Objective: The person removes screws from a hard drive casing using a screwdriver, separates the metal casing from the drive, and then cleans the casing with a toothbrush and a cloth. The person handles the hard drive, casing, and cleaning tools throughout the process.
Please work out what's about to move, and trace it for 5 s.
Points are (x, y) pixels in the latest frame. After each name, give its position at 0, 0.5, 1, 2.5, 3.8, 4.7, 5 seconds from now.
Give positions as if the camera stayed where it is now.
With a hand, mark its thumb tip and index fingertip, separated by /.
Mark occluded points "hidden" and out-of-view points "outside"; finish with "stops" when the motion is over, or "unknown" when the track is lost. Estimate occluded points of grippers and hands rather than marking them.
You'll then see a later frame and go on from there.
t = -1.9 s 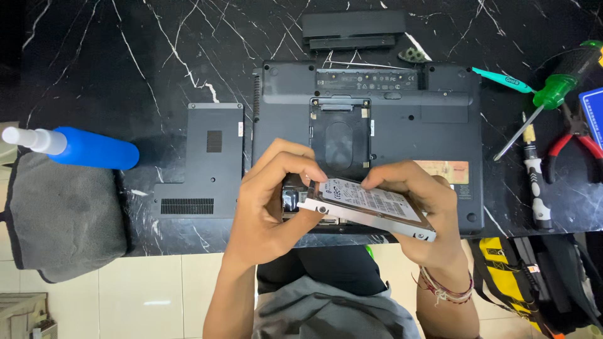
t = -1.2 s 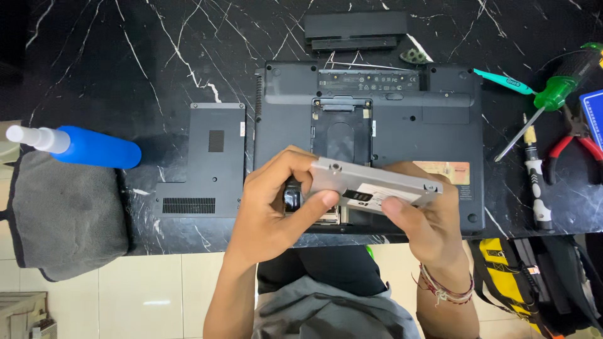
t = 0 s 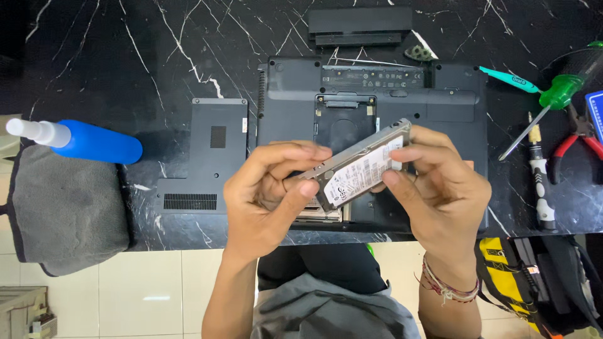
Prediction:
hard drive in silver metal casing: (359, 168) (369, 169) (368, 185) (364, 179) (351, 173) (353, 186) (354, 183)
left hand: (314, 183)/(309, 158) (312, 182)/(311, 170) (317, 194)/(320, 177) (331, 187)/(325, 151) (336, 201)/(337, 152) (326, 190)/(333, 167) (332, 186)/(332, 157)
right hand: (387, 175)/(395, 157) (390, 177)/(430, 178) (381, 187)/(400, 184) (378, 188)/(407, 152) (375, 218)/(393, 146) (403, 194)/(374, 163) (394, 195)/(373, 162)

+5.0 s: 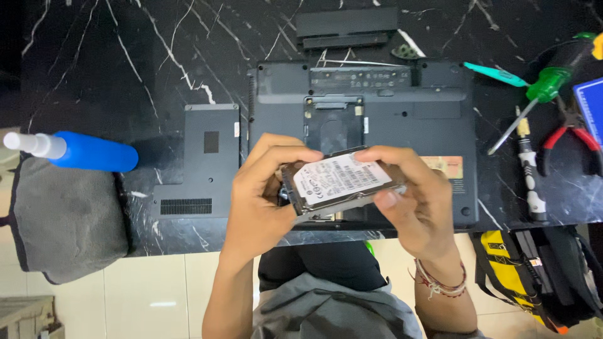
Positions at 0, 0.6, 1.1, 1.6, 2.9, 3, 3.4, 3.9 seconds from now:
hard drive in silver metal casing: (343, 183) (448, 169) (527, 150) (545, 158) (512, 159) (513, 160) (520, 154) (537, 145)
black and gray precision screwdriver: (529, 171) (529, 171) (525, 163) (549, 194) (533, 182) (534, 182) (539, 185) (549, 188)
left hand: (321, 186)/(320, 158) (429, 175)/(432, 148) (504, 135)/(508, 128) (511, 132)/(546, 136) (531, 123)/(529, 135) (531, 124)/(528, 135) (543, 118)/(539, 130) (516, 111)/(528, 104)
right hand: (381, 194)/(362, 161) (476, 197)/(463, 173) (535, 185)/(543, 166) (586, 211)/(580, 186) (573, 187)/(554, 169) (573, 192)/(555, 171) (576, 196)/(554, 171) (587, 209)/(601, 167)

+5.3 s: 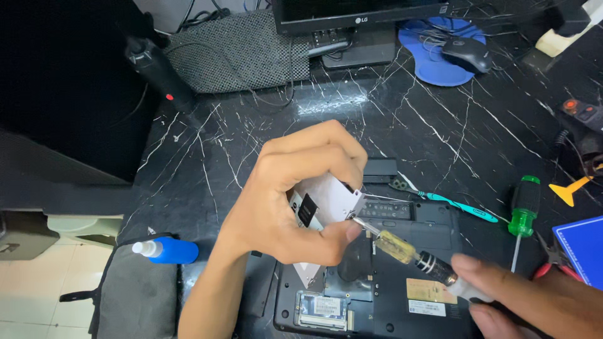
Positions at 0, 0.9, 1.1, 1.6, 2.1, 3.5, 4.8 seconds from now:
hard drive in silver metal casing: (322, 213) (324, 196) (323, 197) (325, 203) (325, 205) (328, 228) (328, 218)
black and gray precision screwdriver: (449, 277) (450, 265) (449, 265) (446, 269) (459, 269) (413, 266) (429, 258)
left hand: (352, 229)/(347, 202) (365, 218)/(333, 121) (366, 216)/(343, 142) (369, 216)/(360, 186) (368, 220)/(354, 185) (378, 243)/(342, 197) (378, 220)/(350, 197)
right hand: (484, 309)/(458, 251) (496, 299)/(450, 254) (499, 298)/(458, 245) (500, 307)/(456, 251) (506, 325)/(467, 261) (462, 300)/(428, 243) (447, 273)/(443, 258)

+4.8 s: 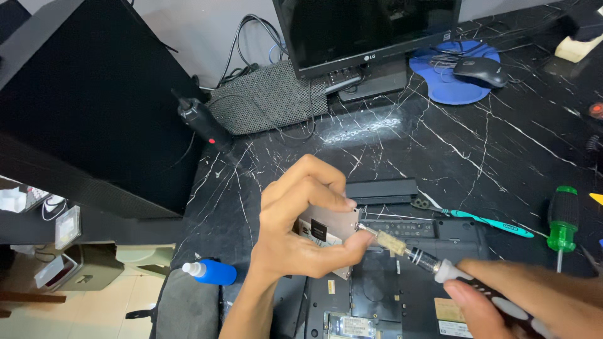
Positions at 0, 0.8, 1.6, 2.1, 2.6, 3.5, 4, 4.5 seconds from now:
hard drive in silver metal casing: (328, 229) (330, 232) (331, 244) (325, 252) (326, 246) (331, 242) stops
black and gray precision screwdriver: (445, 271) (460, 260) (459, 270) (445, 274) (447, 272) (445, 269) (446, 268) (447, 264)
left hand: (371, 230)/(343, 210) (376, 234)/(348, 211) (376, 247)/(344, 223) (370, 251)/(340, 233) (369, 243)/(341, 227) (370, 236)/(346, 222) stops
right hand: (463, 285)/(459, 271) (480, 269)/(477, 240) (472, 277)/(479, 275) (452, 300)/(455, 299) (454, 300)/(454, 274) (459, 296)/(457, 262) (468, 279)/(463, 236) unknown

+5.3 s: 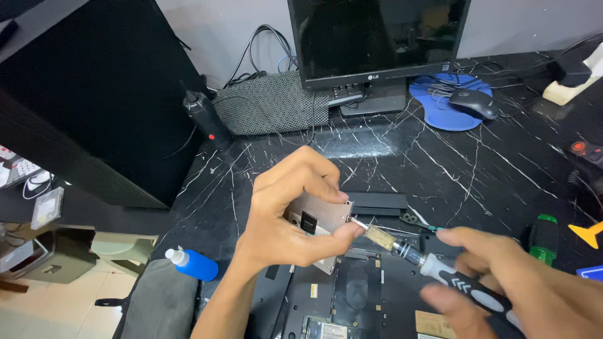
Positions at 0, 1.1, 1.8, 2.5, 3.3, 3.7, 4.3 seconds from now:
hard drive in silver metal casing: (321, 223) (314, 227) (318, 239) (312, 236) stops
black and gray precision screwdriver: (433, 267) (421, 260) (420, 268) (413, 266) stops
left hand: (363, 224)/(337, 205) (318, 161)/(304, 181) (327, 166)/(295, 195) (322, 164)/(290, 192) (315, 163)/(284, 191) stops
right hand: (420, 303)/(444, 280) (428, 282)/(440, 274) (440, 279)/(438, 267) (439, 288)/(420, 262) (408, 279)/(415, 247) (405, 285)/(420, 252) (413, 286)/(418, 252)

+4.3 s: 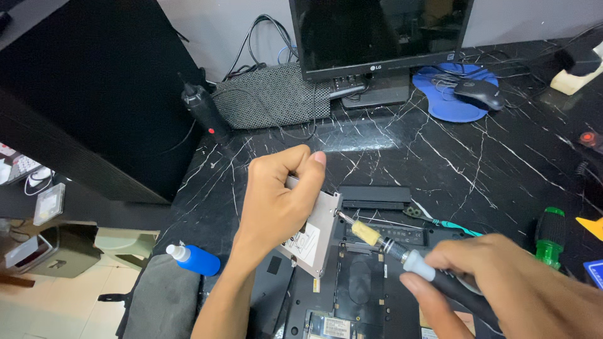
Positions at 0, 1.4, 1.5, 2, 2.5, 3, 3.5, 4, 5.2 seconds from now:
hard drive in silver metal casing: (311, 232) (309, 227) (309, 227) (309, 227) (306, 225) (299, 224) (301, 239) (304, 236) (315, 217)
black and gray precision screwdriver: (415, 262) (412, 253) (409, 252) (410, 253) (408, 250) (423, 246) (425, 236) (432, 233) (420, 232)
left hand: (319, 156)/(285, 188) (320, 156)/(286, 185) (318, 155)/(284, 185) (318, 155)/(285, 184) (314, 154)/(282, 184) (314, 152)/(282, 180) (345, 187)/(350, 190) (342, 179)/(338, 186) (326, 138)/(336, 156)
right hand: (418, 282)/(424, 247) (435, 266)/(430, 265) (415, 263)/(421, 246) (423, 268)/(423, 248) (421, 268)/(422, 248) (442, 262)/(440, 261) (438, 255)/(440, 249) (434, 246)/(443, 249) (431, 232)/(439, 256)

